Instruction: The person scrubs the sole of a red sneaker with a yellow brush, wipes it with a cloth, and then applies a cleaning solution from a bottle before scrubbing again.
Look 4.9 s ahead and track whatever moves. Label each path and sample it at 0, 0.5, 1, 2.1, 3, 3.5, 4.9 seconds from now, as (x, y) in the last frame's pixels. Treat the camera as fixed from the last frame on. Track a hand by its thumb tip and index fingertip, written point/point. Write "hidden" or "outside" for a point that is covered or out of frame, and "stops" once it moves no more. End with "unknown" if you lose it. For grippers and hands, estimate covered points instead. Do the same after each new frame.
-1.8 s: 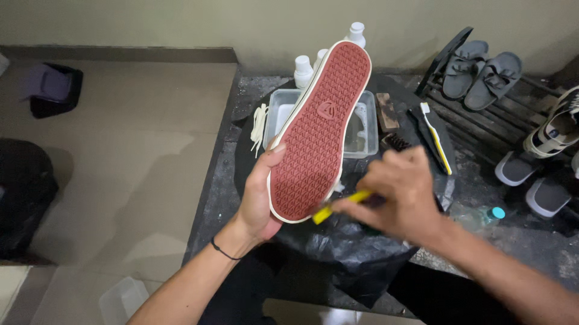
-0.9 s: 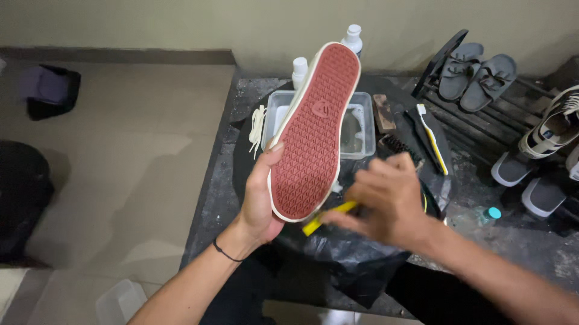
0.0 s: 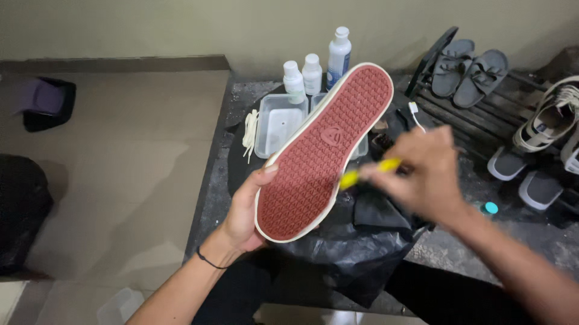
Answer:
yellow scrubbing brush: (378, 169) (372, 187) (373, 182) (392, 148) (387, 151) (411, 132) (401, 135)
right hand: (361, 178)/(384, 176) (361, 198)/(383, 193) (361, 186)/(382, 190) (383, 153)/(405, 161) (374, 156)/(396, 163) (399, 134)/(421, 148) (388, 138)/(410, 149)

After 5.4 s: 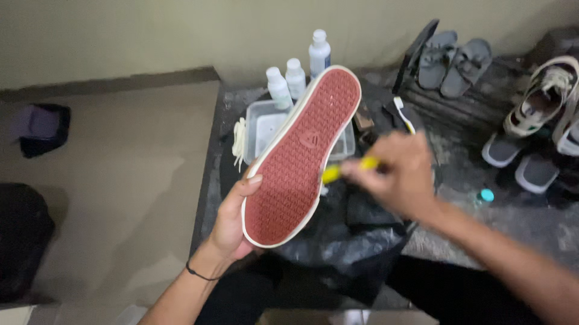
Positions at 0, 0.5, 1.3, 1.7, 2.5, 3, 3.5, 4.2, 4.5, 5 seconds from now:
sneaker with red sole: (300, 158) (304, 159) (299, 156) (289, 150) (274, 140) (273, 139) (278, 142) (277, 142) (280, 142) (291, 147)
yellow scrubbing brush: (359, 166) (363, 161) (360, 165) (348, 178) (324, 208) (335, 191) (348, 170) (331, 198) (330, 201) (354, 170)
left hand: (260, 183)/(278, 154) (264, 184)/(283, 153) (263, 178)/(283, 148) (254, 172)/(274, 150) (248, 163)/(256, 138) (244, 163)/(254, 139) (247, 163)/(262, 142) (247, 162)/(262, 140) (248, 161)/(267, 144) (255, 166)/(274, 145)
right hand: (345, 171)/(366, 173) (351, 165)/(371, 171) (343, 174)/(366, 176) (335, 186)/(359, 188) (312, 213)/(338, 213) (324, 197)/(350, 199) (335, 176)/(361, 179) (321, 204)/(347, 200) (319, 209)/(345, 202) (343, 177)/(368, 176)

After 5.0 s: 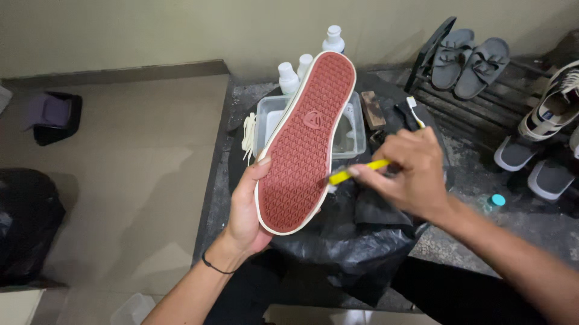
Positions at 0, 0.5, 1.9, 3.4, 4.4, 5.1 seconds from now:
sneaker with red sole: (304, 144) (317, 155) (316, 156) (312, 152) (314, 155) (307, 150)
yellow scrubbing brush: (366, 169) (375, 163) (398, 130) (384, 134) (393, 125) (365, 179)
left hand: (267, 161)/(287, 141) (277, 175)/(296, 148) (277, 179)/(293, 148) (277, 176)/(295, 148) (278, 178)/(295, 146) (270, 172)/(288, 148)
right hand: (355, 175)/(381, 176) (361, 169)/(381, 170) (384, 130)/(404, 143) (374, 138)/(393, 148) (381, 127)/(405, 141) (351, 181)/(378, 187)

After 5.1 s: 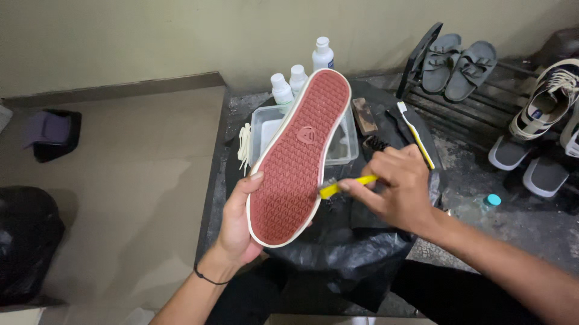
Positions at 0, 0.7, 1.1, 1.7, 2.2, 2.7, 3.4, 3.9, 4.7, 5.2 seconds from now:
sneaker with red sole: (298, 158) (303, 161) (304, 162) (302, 160) (302, 159) (286, 152) (274, 149) (275, 148) (276, 150) (293, 156)
yellow scrubbing brush: (356, 183) (384, 131) (387, 129) (365, 164) (363, 162) (340, 199) (338, 189) (328, 204) (338, 191) (341, 204)
left hand: (261, 181)/(279, 156) (269, 187)/(290, 156) (267, 185)/(285, 155) (266, 181)/(286, 152) (267, 179)/(288, 149) (253, 171)/(274, 151) (248, 169)/(261, 147) (249, 167)/(259, 146) (252, 172)/(266, 149) (261, 178)/(276, 150)
right hand: (343, 186)/(369, 191) (372, 133)/(394, 146) (374, 130)/(396, 145) (353, 169)/(374, 176) (349, 168)/(371, 176) (330, 204)/(357, 203) (329, 195)/(352, 191) (320, 210)/(346, 208) (325, 198)/(353, 193) (326, 211)/(355, 205)

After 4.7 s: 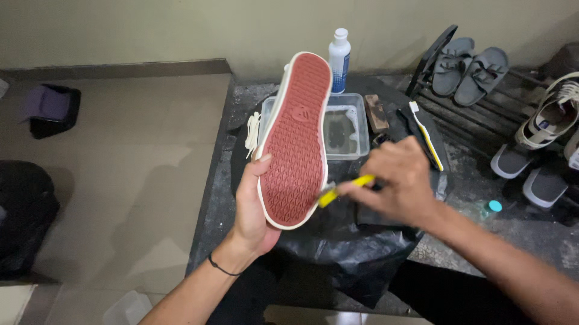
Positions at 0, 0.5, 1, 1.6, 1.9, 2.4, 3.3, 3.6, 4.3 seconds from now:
sneaker with red sole: (295, 141) (311, 148) (319, 152) (312, 148) (307, 145) (297, 142) (296, 142) (298, 142) (319, 152)
yellow scrubbing brush: (353, 186) (355, 200) (371, 178) (360, 189) (353, 193) (353, 183) (350, 188) (348, 191) (356, 201)
left hand: (270, 161)/(283, 139) (278, 168)/(293, 141) (283, 170)/(301, 143) (282, 166)/(295, 140) (280, 163)/(290, 138) (274, 153)/(282, 134) (275, 154)/(281, 136) (276, 157)/(284, 136) (287, 167)/(300, 143)
right hand: (339, 193)/(368, 190) (340, 206)/(370, 202) (359, 185)/(386, 183) (348, 198)/(376, 189) (340, 202)/(368, 194) (337, 193)/(370, 186) (340, 194)/(368, 190) (335, 203)/(364, 194) (342, 212)/(371, 202)

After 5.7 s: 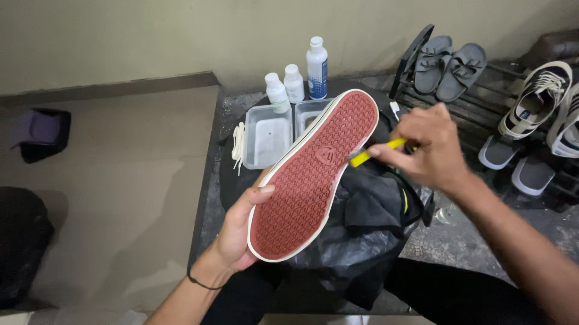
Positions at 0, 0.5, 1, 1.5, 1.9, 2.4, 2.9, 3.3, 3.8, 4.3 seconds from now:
sneaker with red sole: (311, 175) (312, 175) (314, 176) (314, 175) (309, 172) (305, 171) (301, 169) (299, 166) (283, 156) (280, 153)
yellow scrubbing brush: (385, 148) (384, 148) (404, 127) (381, 149) (391, 134) (368, 158) (389, 126) (367, 151) (342, 190) (322, 214)
left hand: (272, 194)/(298, 165) (274, 192)/(299, 165) (277, 195)/(300, 165) (277, 194)/(299, 165) (273, 193)/(296, 163) (274, 187)/(296, 161) (266, 188)/(292, 160) (266, 183)/(290, 157) (254, 171)/(272, 150) (255, 172)/(265, 147)
right hand: (374, 156)/(401, 158) (374, 154)/(399, 157) (389, 134)/(413, 139) (367, 159)/(391, 157) (377, 140)/(402, 144) (355, 161)/(377, 171) (374, 126)/(401, 144) (356, 152)/(373, 165) (331, 196)/(359, 197) (309, 220)/(340, 212)

